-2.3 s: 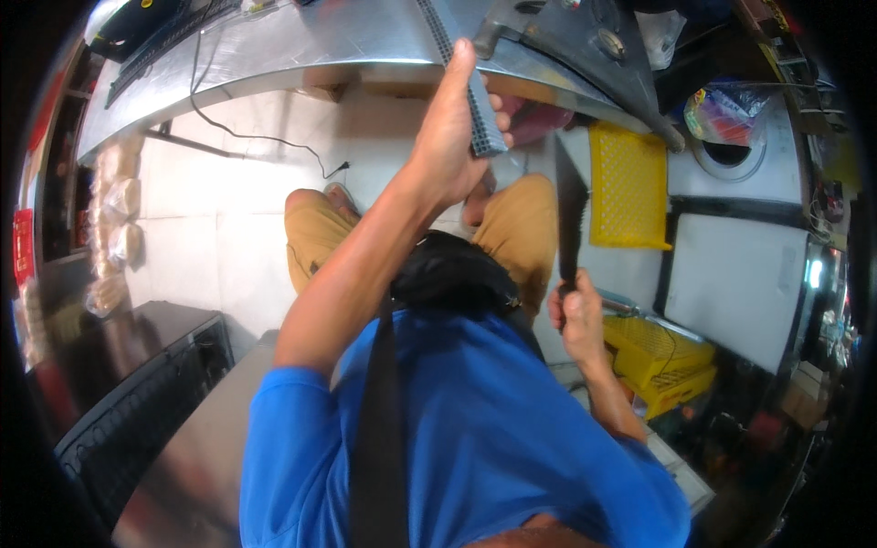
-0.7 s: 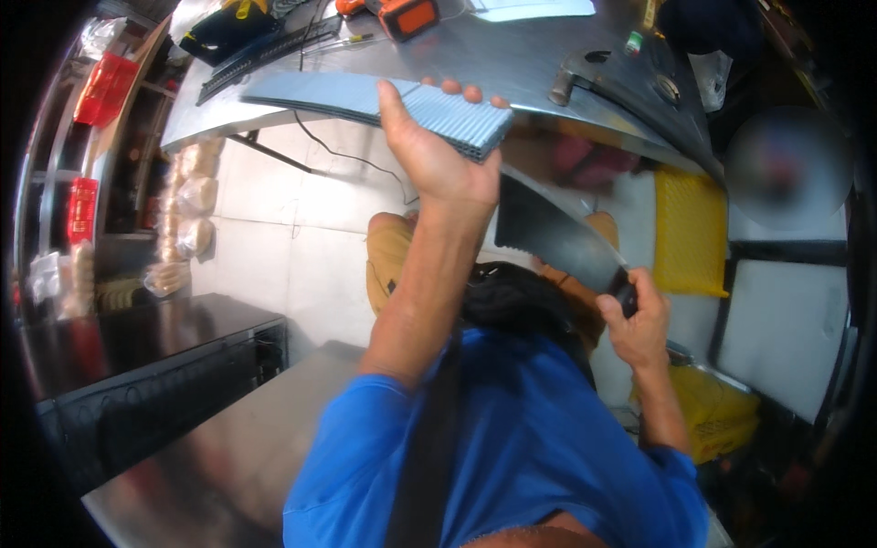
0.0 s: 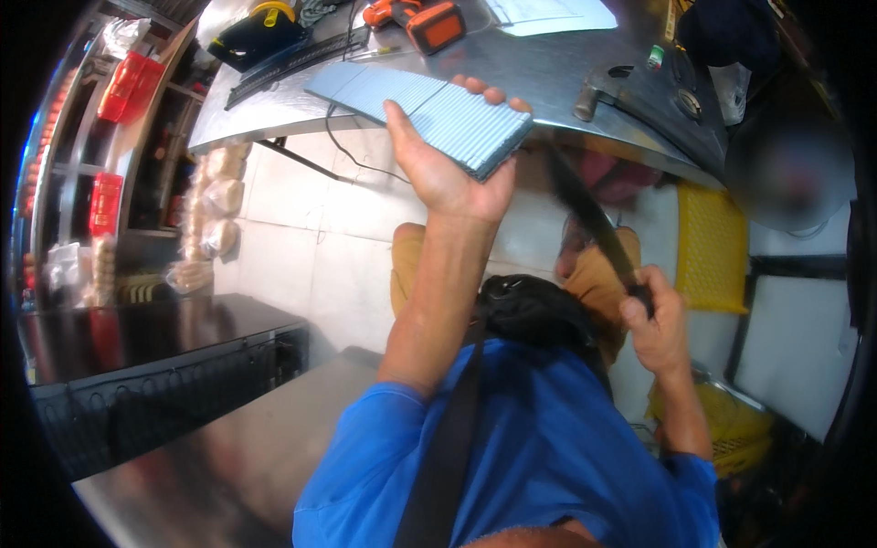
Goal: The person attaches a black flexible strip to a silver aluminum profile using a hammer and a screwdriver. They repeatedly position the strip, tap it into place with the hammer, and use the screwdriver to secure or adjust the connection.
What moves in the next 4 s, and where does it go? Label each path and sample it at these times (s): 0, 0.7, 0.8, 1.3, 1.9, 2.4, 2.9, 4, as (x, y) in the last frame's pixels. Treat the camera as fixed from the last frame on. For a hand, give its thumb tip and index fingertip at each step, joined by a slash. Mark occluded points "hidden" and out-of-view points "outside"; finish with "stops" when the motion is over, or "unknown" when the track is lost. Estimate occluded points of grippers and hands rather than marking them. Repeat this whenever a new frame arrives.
long ribbed silver-grey profile: (418, 110) (388, 101) (404, 109) (400, 109) (411, 108) (447, 101) (459, 106) (419, 58)
black cleaver knife: (598, 226) (468, 116) (495, 117) (482, 114) (479, 136) (531, 124) (574, 134) (609, 69)
left hand: (390, 112)/(459, 84) (382, 121)/(464, 89) (384, 125)/(463, 90) (392, 123)/(471, 99) (411, 127)/(491, 111) (428, 120)/(505, 99) (457, 109)/(519, 108) (515, 89)/(507, 76)
right hand: (613, 298)/(627, 287) (524, 217)/(522, 194) (529, 213)/(528, 189) (524, 213)/(531, 177) (527, 215)/(535, 179) (550, 217)/(564, 194) (574, 201)/(576, 182) (645, 97)/(651, 75)

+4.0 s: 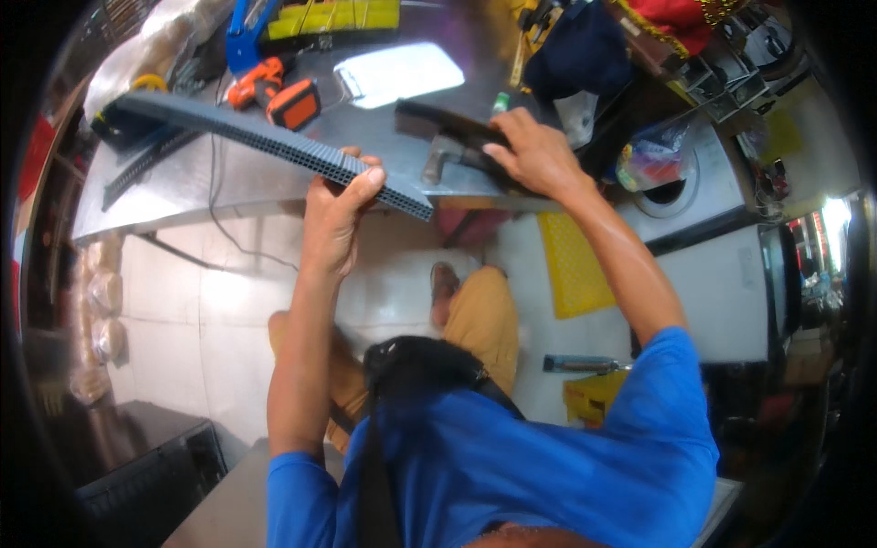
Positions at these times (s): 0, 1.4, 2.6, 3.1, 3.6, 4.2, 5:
long ribbed silver-grey profile: (281, 144) (426, 277) (452, 290) (462, 276) (396, 297) (381, 316) (401, 312)
left hand: (369, 167)/(362, 152) (430, 315)/(419, 252) (456, 310)/(450, 276) (471, 291)/(458, 265) (425, 296)/(396, 251) (422, 311)/(372, 239) (443, 313)/(397, 248)
right hand: (495, 148)/(500, 126) outside outside outside (617, 124)/(624, 115) (519, 352)/(534, 349) (504, 332)/(495, 305)

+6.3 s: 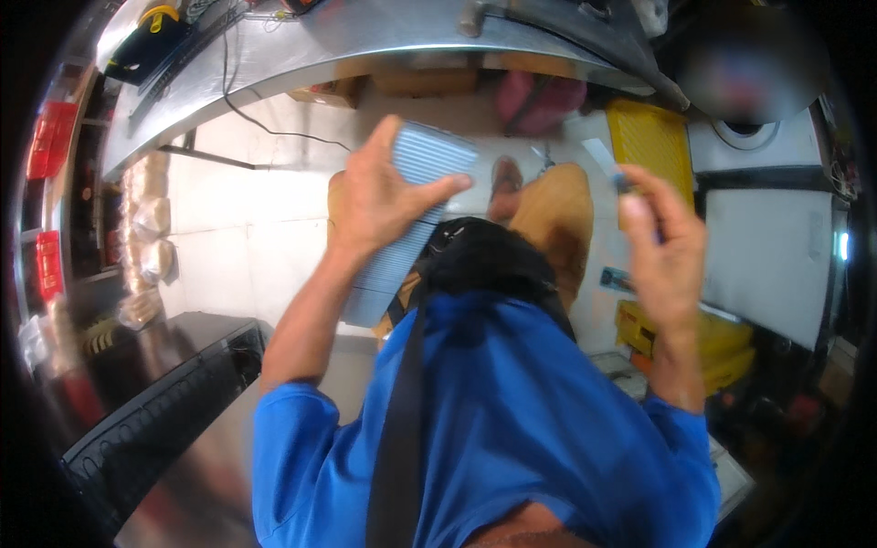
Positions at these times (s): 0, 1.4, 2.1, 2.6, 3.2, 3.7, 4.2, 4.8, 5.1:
long ribbed silver-grey profile: (404, 233) (413, 243) (403, 224) (381, 191) (393, 200) (342, 93) (372, 184) (370, 83) (367, 121)
blue and black screwdriver: (623, 185) (543, 231) (546, 208) (512, 149) (528, 144) (533, 142) (543, 91) (564, 146) (489, 178)
left hand: (459, 178)/(419, 151) (488, 211)/(452, 160) (468, 189)/(439, 137) (406, 134)/(420, 75) (463, 165)/(449, 119) (432, 3)/outside (469, 186)/(483, 76) (433, 179)/(406, 149) (361, 138)/(406, 112)
right hand: (612, 203)/(612, 174) (543, 240)/(547, 209) (547, 220)/(546, 195) (515, 166)/(512, 145) (498, 142)/(503, 134) (544, 146)/(537, 159) (491, 127)/(512, 107) (522, 145)/(540, 150) (457, 196)/(467, 199)

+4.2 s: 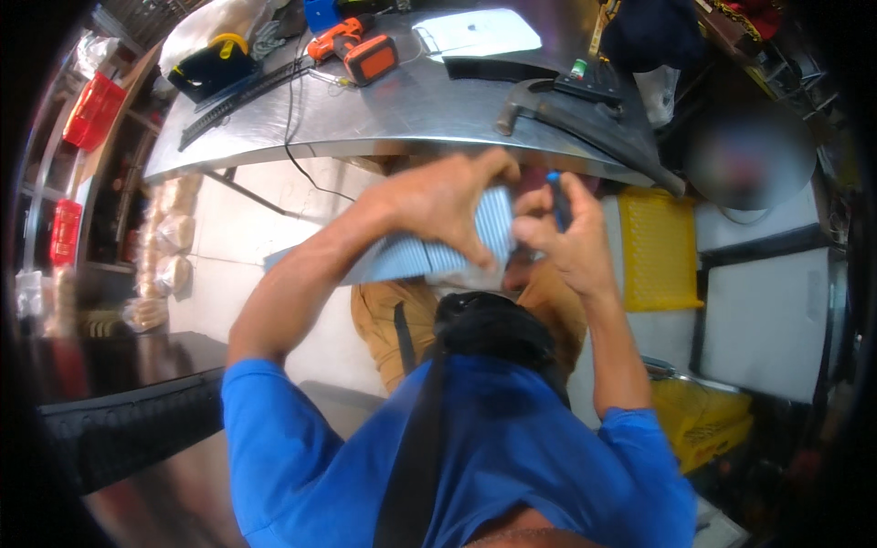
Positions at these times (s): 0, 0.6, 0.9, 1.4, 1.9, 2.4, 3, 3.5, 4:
long ribbed silver-grey profile: (411, 253) (413, 163) (409, 198) (359, 224) (352, 221) (363, 224) (368, 232) (340, 229) (335, 220)
blue and black screwdriver: (556, 189) (571, 233) (506, 259) (459, 285) (436, 292) (445, 282) (431, 285) (435, 283) (421, 279)
left hand: (490, 265)/(509, 172) (461, 256)/(440, 227) (403, 212)/(442, 194) (334, 223)/(376, 203) (327, 222)/(369, 204) (343, 221)/(382, 206) (361, 228)/(396, 218) (316, 222)/(355, 201) (314, 220)/(354, 201)
right hand: (513, 218)/(531, 201) (536, 232)/(551, 237) (478, 272)/(486, 275) (460, 296)/(464, 285) (440, 304)/(443, 286) (451, 293)/(457, 278) (450, 288)/(456, 279) (440, 293)/(449, 280) (427, 291)/(430, 275)

